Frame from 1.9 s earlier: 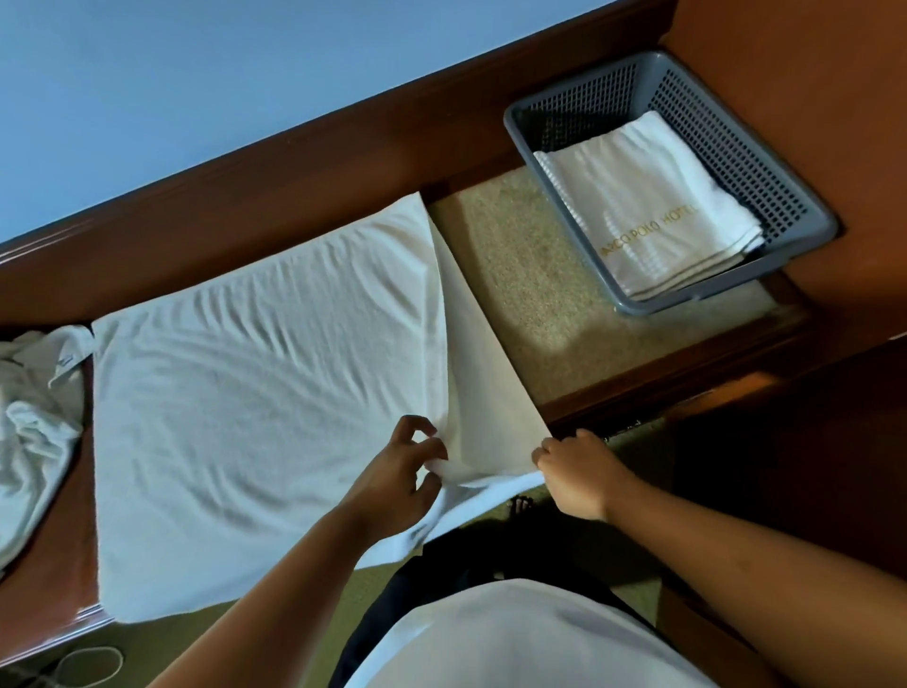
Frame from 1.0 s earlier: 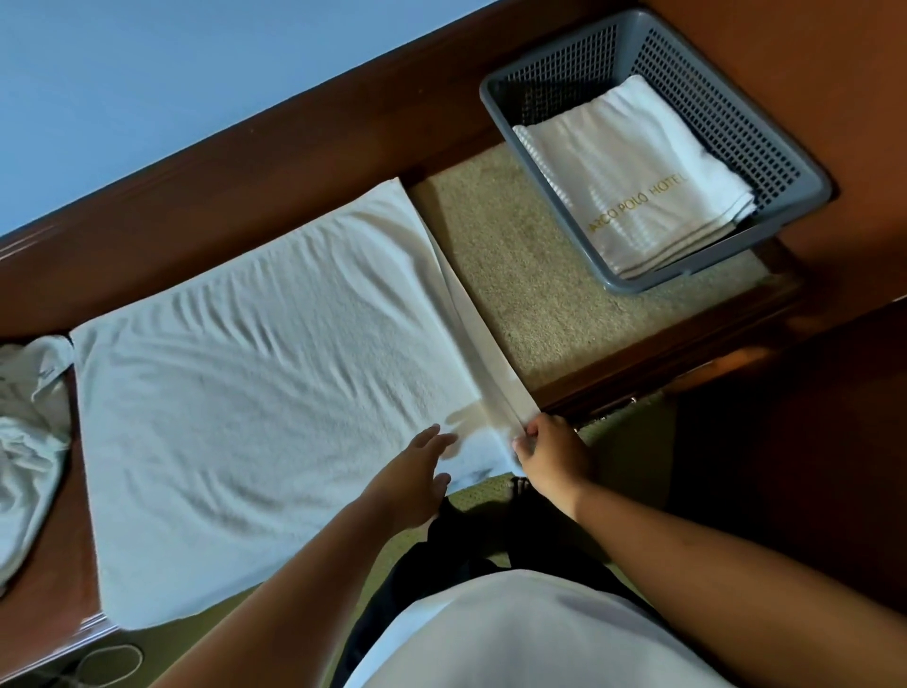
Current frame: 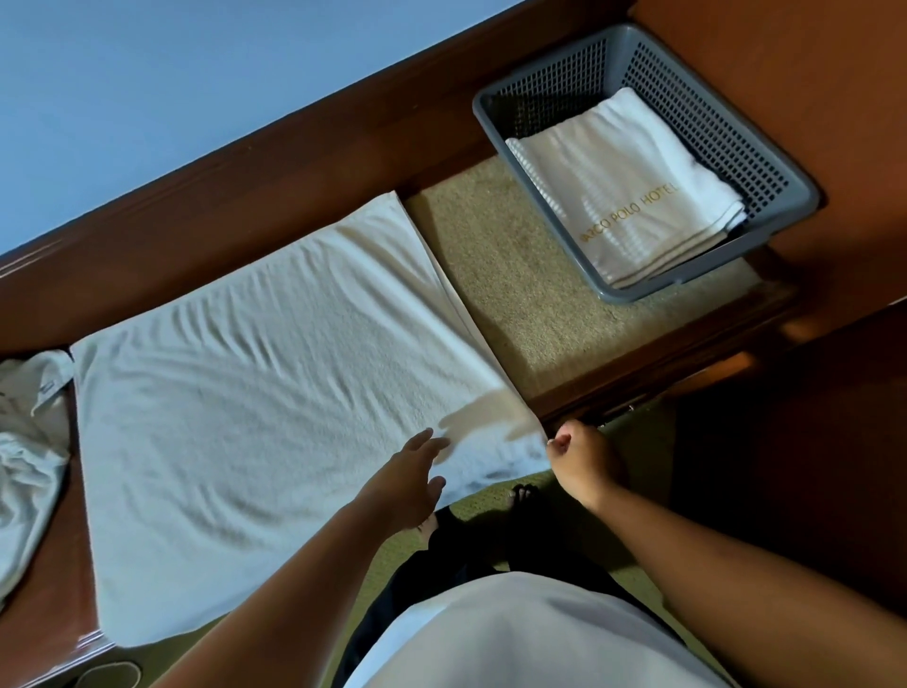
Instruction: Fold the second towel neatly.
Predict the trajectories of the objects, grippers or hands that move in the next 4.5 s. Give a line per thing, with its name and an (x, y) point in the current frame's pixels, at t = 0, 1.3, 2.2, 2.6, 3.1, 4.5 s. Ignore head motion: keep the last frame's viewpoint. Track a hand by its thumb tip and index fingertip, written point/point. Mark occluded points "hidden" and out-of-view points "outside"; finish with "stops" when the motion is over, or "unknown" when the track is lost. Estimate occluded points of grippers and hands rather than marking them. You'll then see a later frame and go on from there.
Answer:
white hotel towel with gold lettering: (283, 409) (297, 387) (286, 401) (250, 409) (225, 424) (350, 397)
left hand: (439, 477)/(445, 436) (313, 304)/(305, 283) (206, 556)/(182, 540) (124, 609)/(108, 593) (120, 595)/(104, 603) (288, 577)/(265, 578)
right hand: (552, 445)/(557, 452) (391, 202)/(405, 210) (388, 421)/(380, 398) (208, 553)/(209, 522) (147, 558)/(134, 524) (404, 515)/(432, 506)

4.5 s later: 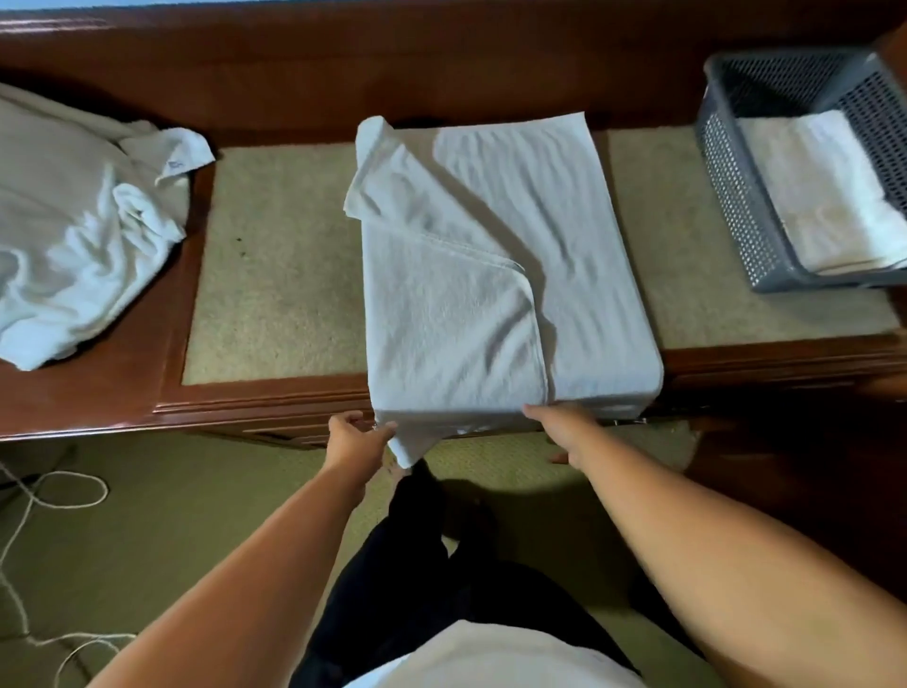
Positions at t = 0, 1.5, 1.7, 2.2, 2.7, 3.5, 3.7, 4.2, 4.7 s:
white hotel towel with gold lettering: (499, 284) (493, 274) (486, 264) (484, 263) (495, 261) (502, 273) (502, 273) (493, 257) (474, 235)
left hand: (394, 420)/(362, 416) (428, 272)/(412, 252) (417, 187)/(399, 164) (417, 180)/(401, 151) (453, 338)/(424, 300) (472, 378)/(464, 340) (459, 378)/(460, 340) (387, 305)/(394, 308) (376, 342)/(373, 351)
right hand: (519, 407)/(536, 413) (460, 273)/(482, 267) (464, 204)/(481, 190) (465, 173)/(490, 146) (540, 328)/(556, 290) (579, 342)/(588, 313) (544, 342)/(557, 319) (485, 265)/(505, 267) (319, 268)/(335, 272)

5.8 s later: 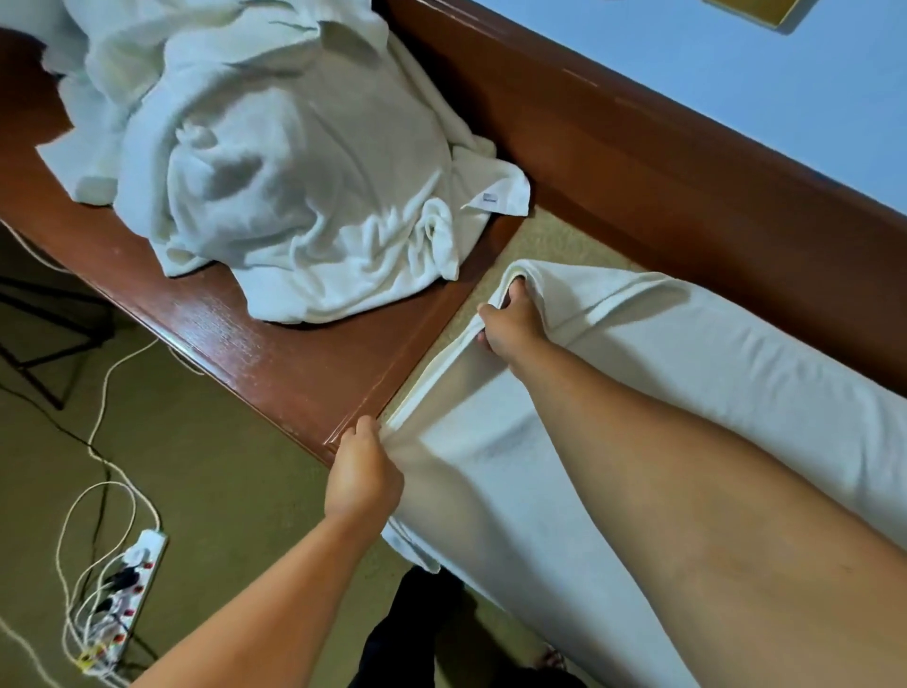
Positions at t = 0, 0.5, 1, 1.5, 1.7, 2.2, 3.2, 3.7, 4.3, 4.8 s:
white hotel towel with gold lettering: (638, 454) (660, 472) (737, 530) (769, 576) (755, 538) (732, 536) (751, 609) (736, 569) (732, 582) (672, 547)
left hand: (365, 465)/(380, 447) (447, 468)/(430, 465) (461, 564)/(483, 541) (521, 573)/(517, 563) (504, 572)/(452, 555) (506, 639)/(492, 613) outside/(529, 613) (558, 673)/(593, 621) (566, 662)/(576, 636) (548, 633)/(540, 621)
right hand: (482, 308)/(500, 292) (587, 303)/(659, 290) (699, 332)/(701, 294) (723, 472)/(731, 454) (658, 619)/(660, 640) (555, 668)/(569, 672) outside outside outside outside/(571, 658)

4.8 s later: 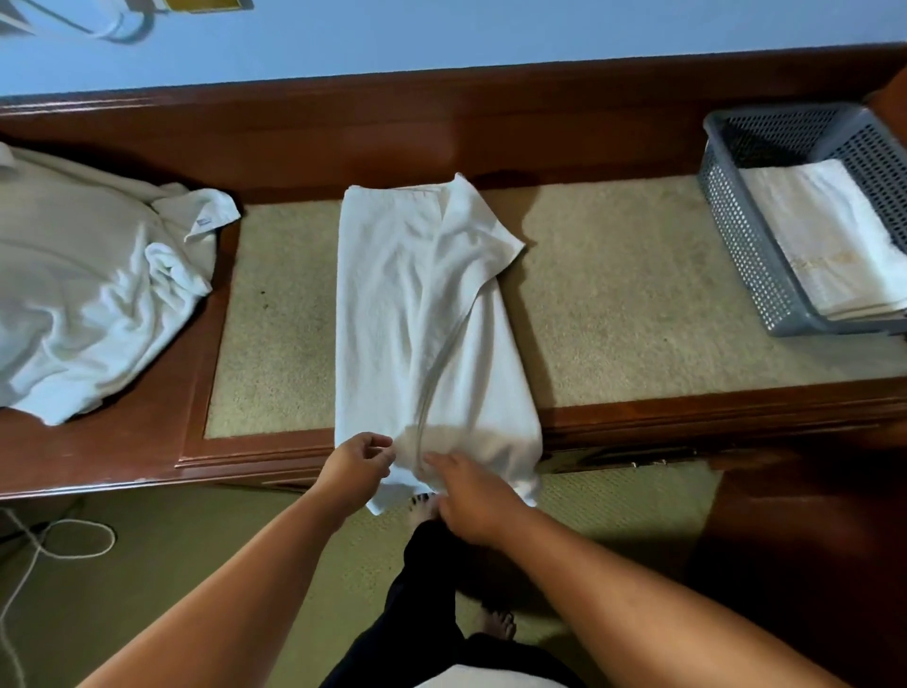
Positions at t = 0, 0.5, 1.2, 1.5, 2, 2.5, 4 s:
white hotel towel with gold lettering: (432, 340) (424, 333) (420, 312) (424, 305) (424, 312) (427, 313) (428, 339)
left hand: (395, 449)/(392, 449) (412, 395)/(401, 392) (406, 354)/(408, 335) (401, 319)/(397, 319) (388, 248)/(390, 261) (378, 200)/(385, 217) (384, 463)/(341, 462)
right hand: (439, 497)/(425, 454) (496, 434)/(485, 399) (463, 375)/(464, 346) (454, 351)/(465, 312) (458, 241)/(465, 213) (464, 193)/(455, 192) (497, 486)/(510, 484)

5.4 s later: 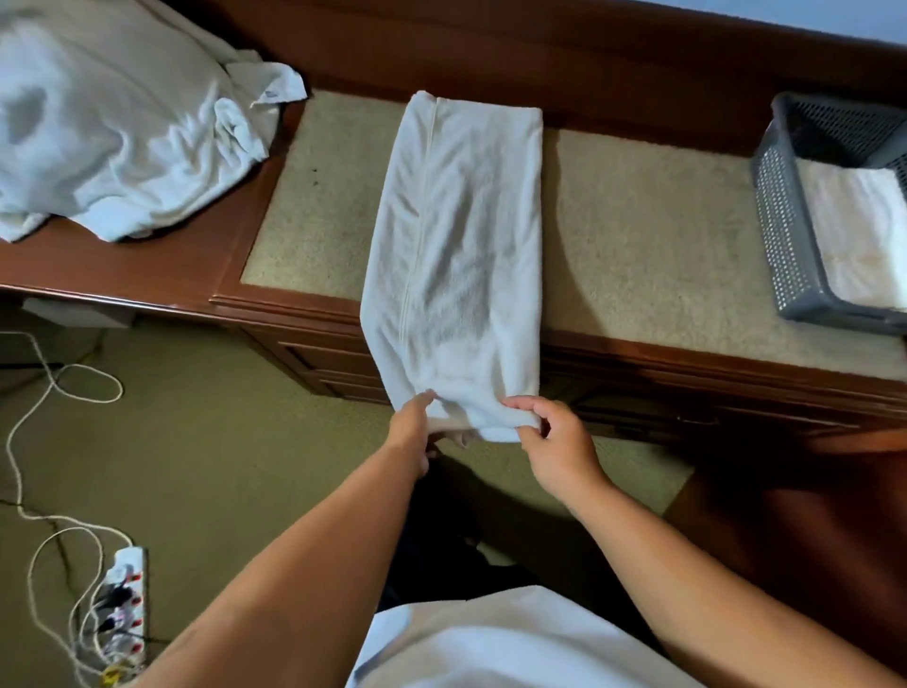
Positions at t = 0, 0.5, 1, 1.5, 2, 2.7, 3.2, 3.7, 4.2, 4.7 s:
white hotel towel with gold lettering: (461, 270) (453, 270) (452, 265) (458, 223) (464, 156) (462, 117) (467, 172) (466, 116) (443, 98) (435, 213)
left hand: (435, 396)/(442, 411) (398, 440)/(361, 419) (426, 444)/(422, 406) (396, 343)/(392, 313) (395, 169)/(420, 135) (421, 38)/(429, 33) (424, 93)/(411, 89) (432, 28)/(421, 40) (352, 178)/(359, 147) (366, 265)/(349, 276)
right hand: (523, 428)/(503, 405) (513, 443)/(490, 436) (509, 428)/(491, 414) (535, 358)/(532, 322) (578, 136)/(585, 120) (561, 52)/(557, 70) (534, 110)/(544, 122) (519, 55)/(524, 53) (538, 221)/(530, 172) (494, 275)/(515, 289)

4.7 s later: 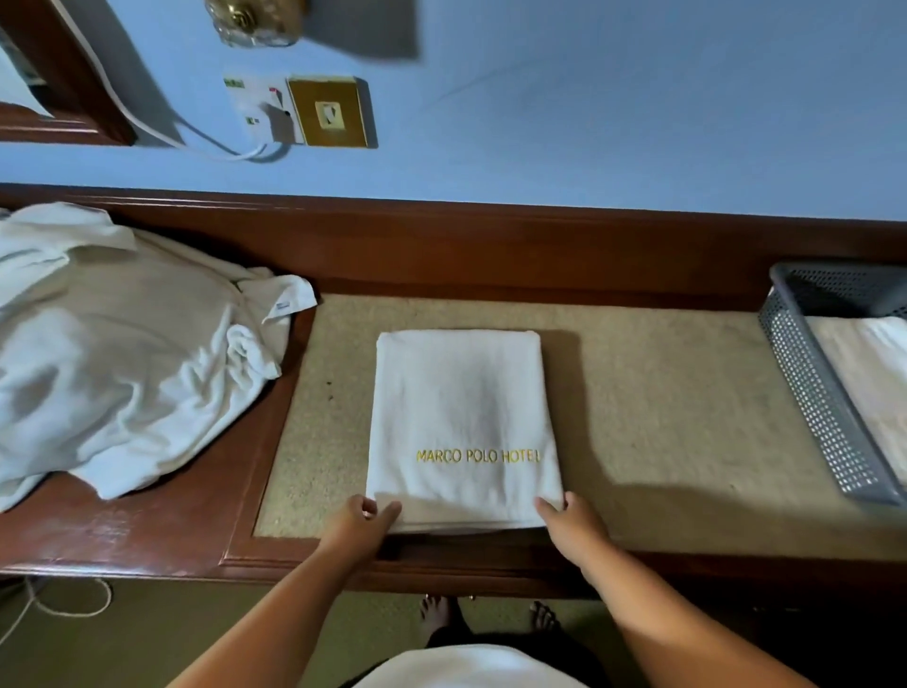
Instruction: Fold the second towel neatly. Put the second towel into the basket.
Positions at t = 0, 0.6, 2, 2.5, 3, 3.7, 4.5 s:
white hotel towel with gold lettering: (462, 428) (463, 432) outside outside outside outside outside
left hand: (396, 503)/(376, 515) (386, 507)/(364, 509) outside outside outside/(903, 437) (897, 444)/(888, 446) (814, 387)/(804, 393)
right hand: (535, 496)/(557, 500) (541, 502)/(561, 499) outside outside (889, 468)/(877, 428) outside/(902, 453) outside

